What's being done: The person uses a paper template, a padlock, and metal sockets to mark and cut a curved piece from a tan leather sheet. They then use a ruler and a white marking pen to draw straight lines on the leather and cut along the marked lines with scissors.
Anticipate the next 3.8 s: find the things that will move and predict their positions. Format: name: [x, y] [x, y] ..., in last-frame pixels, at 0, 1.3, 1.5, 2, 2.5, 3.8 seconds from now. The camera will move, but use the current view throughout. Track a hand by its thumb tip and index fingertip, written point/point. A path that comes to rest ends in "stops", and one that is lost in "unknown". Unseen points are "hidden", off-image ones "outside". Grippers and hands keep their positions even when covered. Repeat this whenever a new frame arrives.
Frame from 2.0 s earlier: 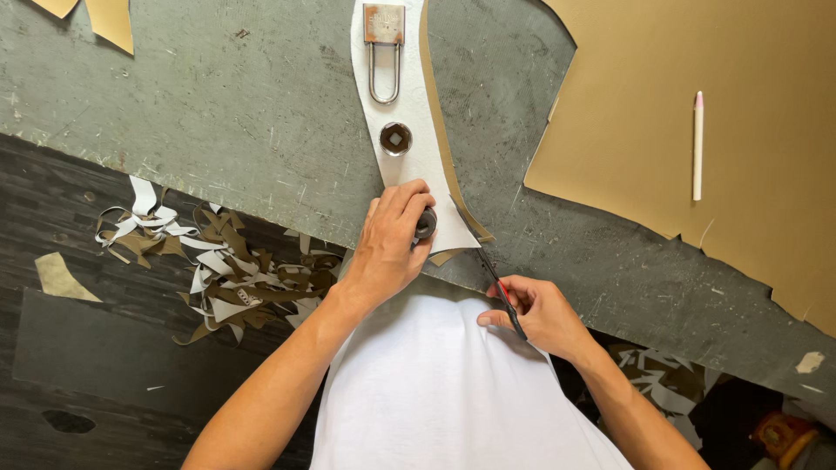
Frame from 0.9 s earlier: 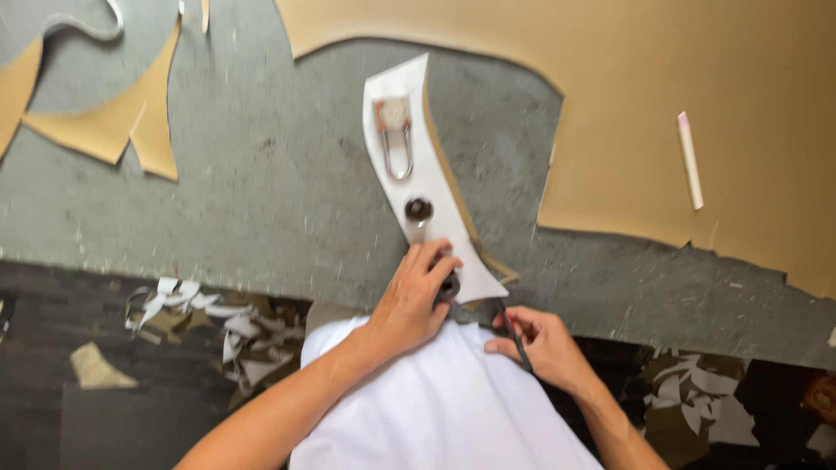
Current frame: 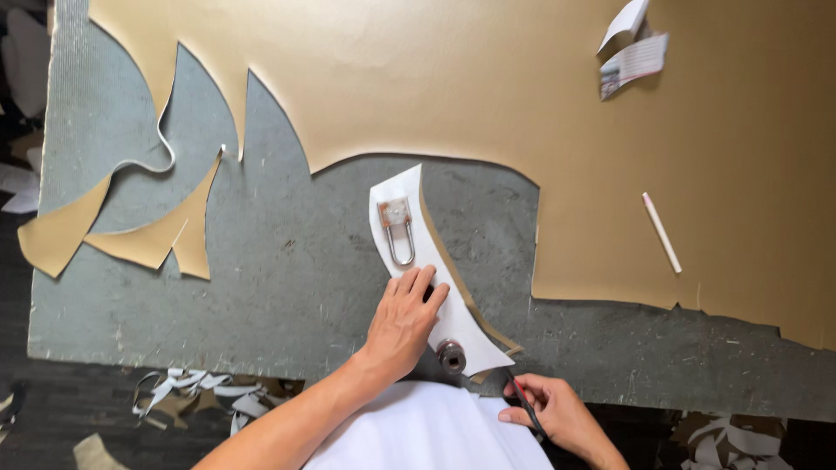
scissors with red and black handles: [513, 384] [508, 386] [509, 385] [480, 381] [486, 390] [491, 351]
left hand: [430, 320]/[443, 288] [435, 313]/[443, 292] [434, 312]/[442, 292] [436, 317]/[443, 293] [439, 246]/[433, 220] [429, 242]/[416, 207]
right hand: [500, 417]/[509, 401] [486, 405]/[494, 387] [485, 405]/[496, 390] [476, 394]/[484, 374] [486, 404]/[490, 384] [475, 400]/[481, 376]

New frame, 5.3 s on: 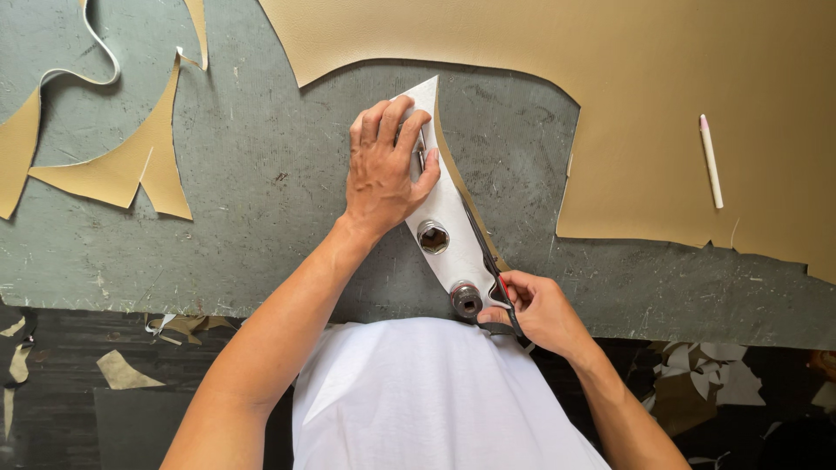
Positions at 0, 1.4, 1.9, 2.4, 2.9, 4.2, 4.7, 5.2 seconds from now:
scissors with red and black handles: [491, 261] [491, 265] [492, 261] [490, 256] [486, 254] [474, 238] [469, 240] [460, 238]
left hand: [435, 156]/[424, 119] [433, 157]/[422, 121] [433, 155]/[422, 118] [432, 153]/[420, 122] [430, 152]/[422, 117] [422, 151]/[426, 117] [422, 148]/[428, 116] [421, 142]/[425, 113]
right hand: [481, 320]/[491, 297] [482, 322]/[496, 305] [482, 318]/[494, 298] [478, 310]/[491, 292] [471, 302]/[485, 286] [455, 291]/[472, 277] [451, 292]/[464, 281] [439, 287]/[451, 276]

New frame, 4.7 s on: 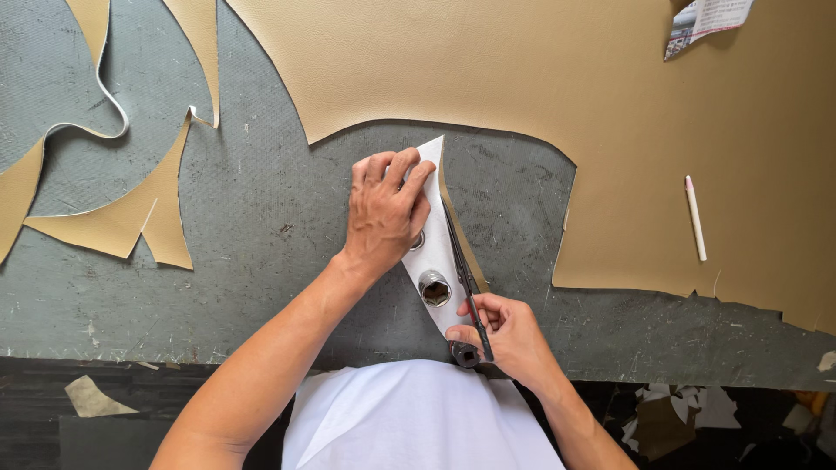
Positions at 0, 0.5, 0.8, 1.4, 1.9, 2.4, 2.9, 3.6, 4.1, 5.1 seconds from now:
scissors with red and black handles: [465, 281] [457, 279] [453, 276] [445, 266] [440, 262] [435, 259] [434, 258] [433, 253] stops
right hand: [448, 333]/[460, 320] [436, 330]/[447, 317] [430, 326]/[439, 316] [419, 315]/[425, 301] [412, 307]/[421, 303] [407, 303]/[414, 302] [407, 304]/[414, 302] [405, 298]/[415, 297] [404, 296]/[415, 295] [406, 291]/[416, 289]

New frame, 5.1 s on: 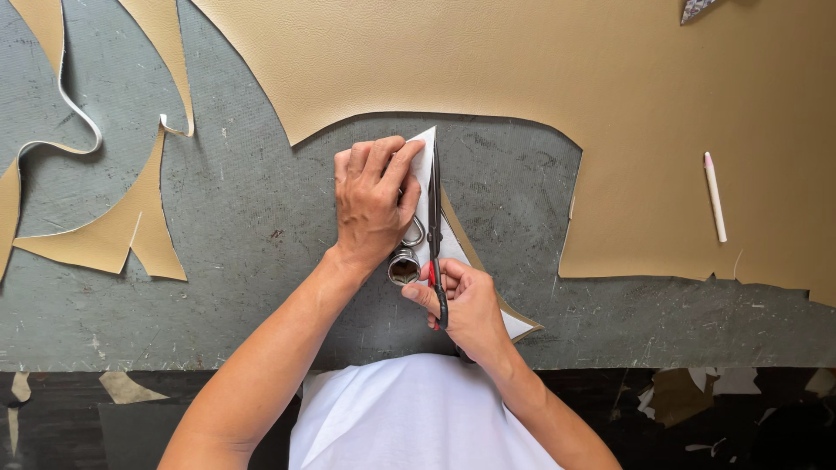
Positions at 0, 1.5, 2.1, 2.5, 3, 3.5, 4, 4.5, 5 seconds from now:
scissors with red and black handles: [434, 240] [436, 226] [438, 223] [483, 269] [610, 314] [638, 298] [632, 318] stops
rusty padlock: [413, 231] [413, 231] [413, 231] [413, 231] [413, 231] [413, 231] [413, 231] [379, 243] [268, 226]
dark metal socket with square hole: [460, 350] [460, 350] [460, 350] [460, 350] [460, 350] [460, 350] [460, 350] [438, 354] [347, 291]
thin tan leather trimming strip: [468, 247] [468, 247] [468, 247] [468, 247] [481, 333] outside hidden hidden hidden
left hand: [414, 173]/[417, 141] [413, 168]/[419, 138] [413, 167]/[421, 135] [448, 198]/[450, 149] [488, 286]/[470, 272] outside [416, 309]/[398, 275] [381, 260]/[405, 237] [304, 246]/[280, 215]
right hand: [405, 287]/[417, 283] [405, 275]/[414, 266] [407, 268]/[416, 263] [443, 315]/[456, 296] [559, 324]/[583, 319] [581, 317]/[638, 305] [472, 367]/[485, 332] [430, 377]/[431, 349] [345, 336]/[349, 294]

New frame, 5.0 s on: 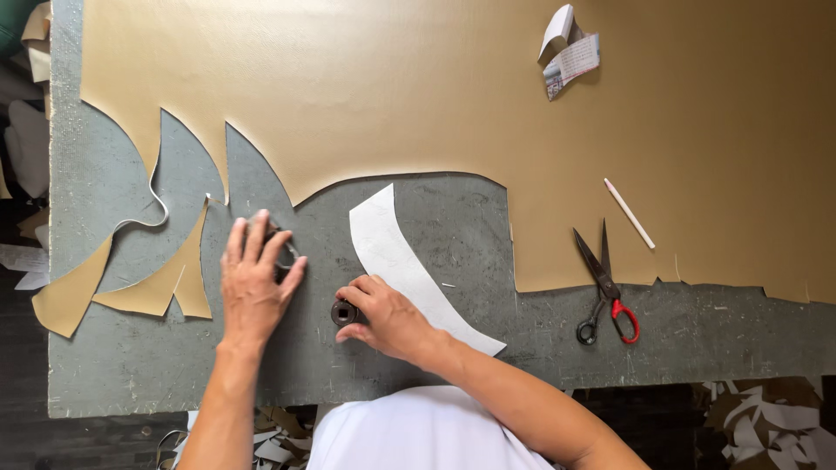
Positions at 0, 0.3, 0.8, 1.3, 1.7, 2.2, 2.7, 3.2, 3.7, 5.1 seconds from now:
rusty padlock: [278, 243] [234, 217] stops
dark metal socket with square hole: [345, 312] [247, 289] stops
white marking pen: [630, 214] [630, 214] [630, 214] [630, 214] [630, 214] [626, 207] [522, 248] [453, 284] [456, 282] [523, 283]
curved white and tan template: [406, 274] [408, 279] [406, 256] [440, 259] [428, 249] [422, 267] [343, 217] [319, 222] [311, 223] [304, 221]
curved tan leather piece: hidden hidden hidden hidden hidden [519, 323] [519, 323] [423, 250] [417, 253] [423, 263]
left hand: [305, 260]/[287, 234] [361, 276]/[354, 256] [303, 307]/[318, 283] [391, 313]/[419, 284] [480, 294]/[481, 276] [504, 307]/[493, 297] [289, 204]/[285, 199] [398, 270]/[402, 232] [397, 272]/[400, 234] [395, 266]/[386, 237]
right hand: [342, 339]/[341, 296] [378, 244]/[351, 227] [431, 220]/[446, 186] [510, 254]/[520, 249] [597, 212]/[599, 209] [632, 218]/[636, 198] [505, 249]/[508, 231] [422, 268]/[420, 253] [427, 269]/[423, 257] [498, 257]/[500, 244]

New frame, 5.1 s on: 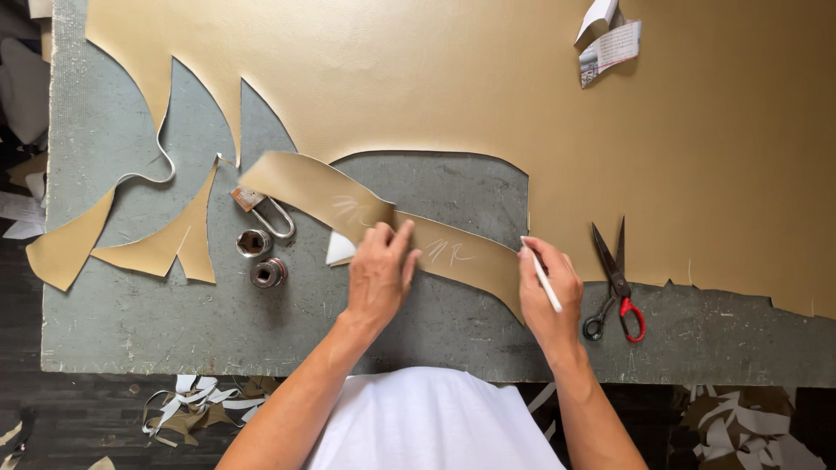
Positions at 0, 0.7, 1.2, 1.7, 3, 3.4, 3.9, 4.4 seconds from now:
white marking pen: [542, 277] [577, 299] [566, 293] [548, 291] [682, 325] outside outside [726, 181]
curved white and tan template: [320, 193] [330, 184] [454, 247] [448, 248] [600, 273] hidden hidden hidden
curved tan leather piece: [444, 251] [454, 249] [422, 261] [409, 260] [627, 237] outside outside hidden
left hand: [415, 252]/[408, 222] [405, 230]/[396, 208] [385, 226]/[346, 189] [373, 243]/[351, 209] [633, 360]/[662, 347] outside outside outside
right hand: [525, 253]/[527, 239] [560, 261]/[551, 242] [535, 277]/[548, 253] [511, 292]/[527, 258] [627, 299]/[616, 282] outside outside [687, 157]/[693, 142]

